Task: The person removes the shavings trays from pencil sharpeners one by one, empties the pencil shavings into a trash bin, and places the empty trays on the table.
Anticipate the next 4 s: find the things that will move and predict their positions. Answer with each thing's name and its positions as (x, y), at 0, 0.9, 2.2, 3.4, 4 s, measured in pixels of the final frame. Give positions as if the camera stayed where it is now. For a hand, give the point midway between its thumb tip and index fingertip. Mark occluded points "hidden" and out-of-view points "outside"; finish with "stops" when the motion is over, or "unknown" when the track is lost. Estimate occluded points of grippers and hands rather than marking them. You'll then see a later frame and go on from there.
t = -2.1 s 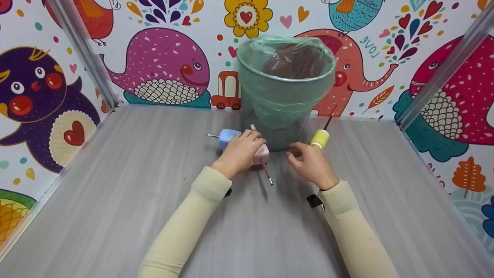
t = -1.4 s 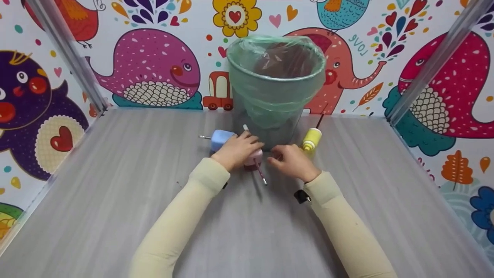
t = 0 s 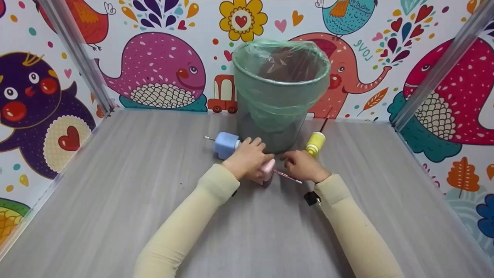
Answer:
pink pencil sharpener with pencil: (263, 169) (253, 173) (251, 164) (253, 159) (253, 156)
left hand: (268, 170) (259, 176) (255, 166) (255, 159) (254, 156)
right hand: (283, 165) (284, 165) (261, 185) (257, 174) (254, 172)

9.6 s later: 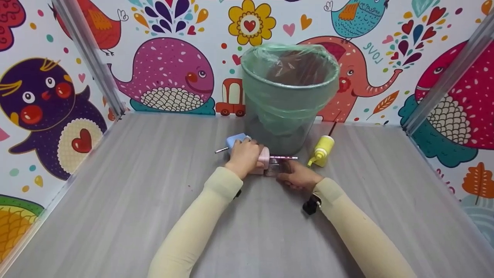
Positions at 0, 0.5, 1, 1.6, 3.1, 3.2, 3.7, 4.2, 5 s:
clear plastic shavings tray: (274, 168) (281, 174) (282, 168) (295, 124) (324, 68) (322, 68) (315, 68) (304, 69) (297, 68)
right hand: (276, 173) (282, 176) (285, 169) (297, 127) (325, 65) (323, 67) (317, 66) (308, 68) (303, 75)

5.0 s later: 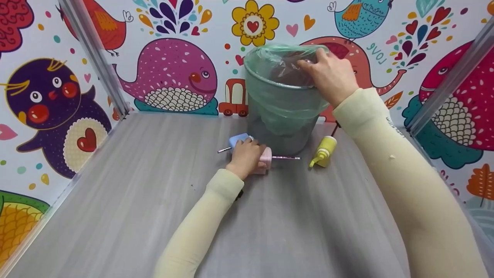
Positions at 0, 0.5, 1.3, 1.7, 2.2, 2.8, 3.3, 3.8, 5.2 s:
clear plastic shavings tray: (299, 68) (300, 66) (303, 68) (306, 67) (305, 69) (307, 68) (309, 68) stops
right hand: (306, 76) (306, 75) (311, 75) stops

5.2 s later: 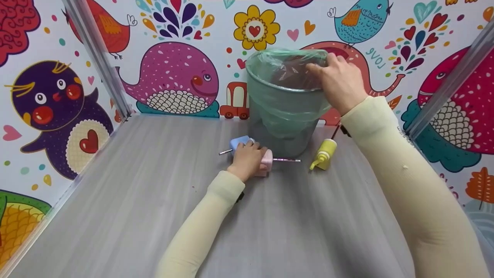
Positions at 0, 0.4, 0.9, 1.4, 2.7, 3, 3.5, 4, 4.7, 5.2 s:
clear plastic shavings tray: (311, 69) (310, 70) (311, 69) (311, 70) (329, 77) (326, 82) (323, 96) (312, 129) (304, 160) (299, 170)
right hand: (313, 77) (314, 79) (314, 79) (315, 81) (329, 82) (327, 88) (321, 104) (312, 137) (304, 170) (300, 181)

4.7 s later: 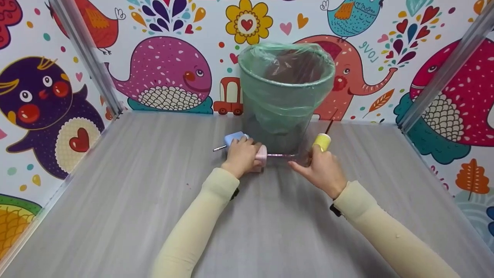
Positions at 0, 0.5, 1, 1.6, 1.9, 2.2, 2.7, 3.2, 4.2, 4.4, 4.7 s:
clear plastic shavings tray: (298, 154) (294, 165) stops
right hand: (298, 165) (295, 175) (294, 175) (292, 177) (289, 176) (289, 176) (290, 175) (290, 173) (296, 175) (296, 177) (294, 180)

